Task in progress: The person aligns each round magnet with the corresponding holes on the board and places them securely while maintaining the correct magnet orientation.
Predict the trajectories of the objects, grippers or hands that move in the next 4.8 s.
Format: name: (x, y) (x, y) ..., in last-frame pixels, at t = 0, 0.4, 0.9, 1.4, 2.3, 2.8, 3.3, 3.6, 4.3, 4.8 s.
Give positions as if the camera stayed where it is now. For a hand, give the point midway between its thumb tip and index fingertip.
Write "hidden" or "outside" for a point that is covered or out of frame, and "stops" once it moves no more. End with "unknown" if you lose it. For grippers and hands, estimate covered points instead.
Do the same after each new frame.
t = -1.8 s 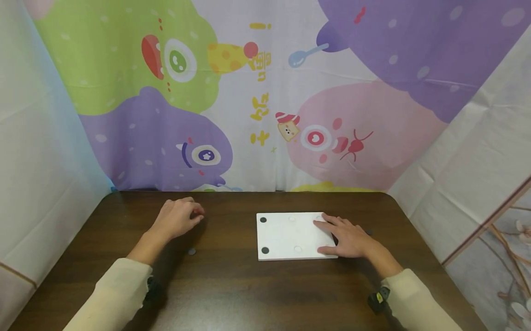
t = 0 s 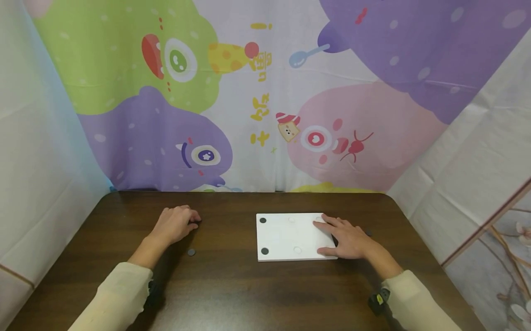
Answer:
round black magnet: (196, 222) (196, 222) (196, 222) (195, 222) (197, 218) (203, 218) (212, 216) (218, 216) (227, 217) (234, 217)
left hand: (199, 221) (199, 222) (198, 221) (198, 221) (202, 216) (208, 217) (216, 216) (220, 216) (230, 216) (236, 216)

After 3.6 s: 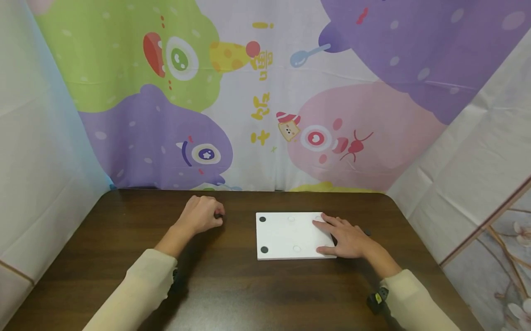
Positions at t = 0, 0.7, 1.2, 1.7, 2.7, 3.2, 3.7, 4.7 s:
round black magnet: (218, 215) (227, 216) (234, 215) (241, 215) (252, 214) (258, 214) (267, 216) (282, 215)
left hand: (220, 215) (229, 215) (235, 215) (242, 214) (255, 213) (260, 214) (267, 214) (281, 213)

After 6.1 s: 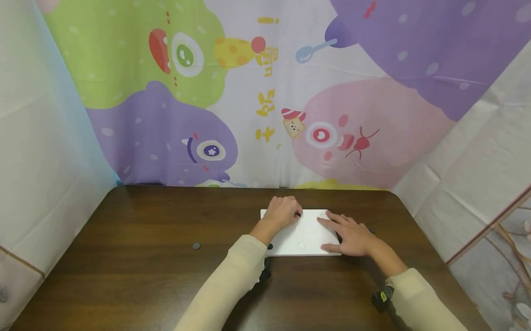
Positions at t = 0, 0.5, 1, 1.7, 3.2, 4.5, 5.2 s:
left hand: (294, 213) (293, 214) (292, 214) (292, 214) (292, 214) (285, 217) (280, 220)

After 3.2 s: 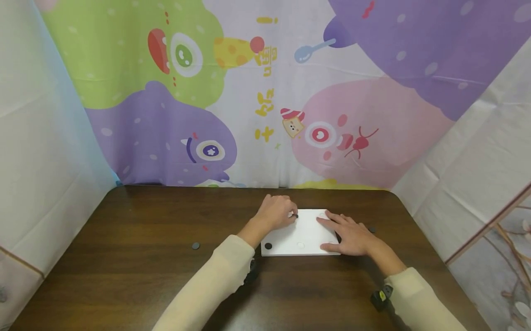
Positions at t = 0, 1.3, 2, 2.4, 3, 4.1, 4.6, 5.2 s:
left hand: (291, 214) (284, 217) (279, 220) (274, 221) (266, 221) (247, 222) (236, 226) (223, 230)

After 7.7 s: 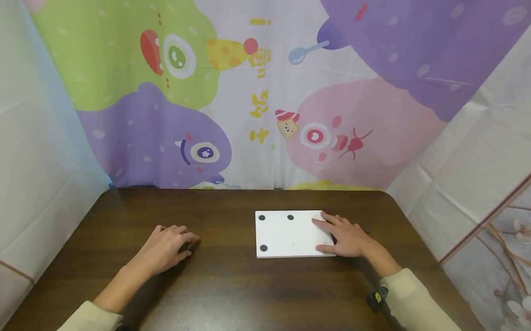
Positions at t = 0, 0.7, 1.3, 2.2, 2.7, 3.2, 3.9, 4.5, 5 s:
round black magnet: (190, 246) (190, 246) (189, 248) (187, 247) (186, 247) (186, 246) (190, 246) (200, 243) (212, 243)
left hand: (197, 244) (195, 247) (193, 247) (192, 247) (192, 247) (193, 245) (197, 244) (204, 242) (215, 241)

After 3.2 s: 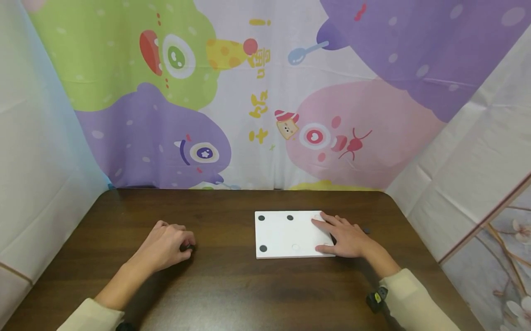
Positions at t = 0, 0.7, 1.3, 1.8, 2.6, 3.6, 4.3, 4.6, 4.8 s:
round black magnet: (186, 246) (190, 246) (200, 244) (211, 243) (227, 241) (250, 240) (266, 240) (269, 240) (272, 241)
left hand: (193, 246) (197, 245) (204, 243) (214, 241) (229, 239) (250, 238) (265, 238) (268, 237) (271, 238)

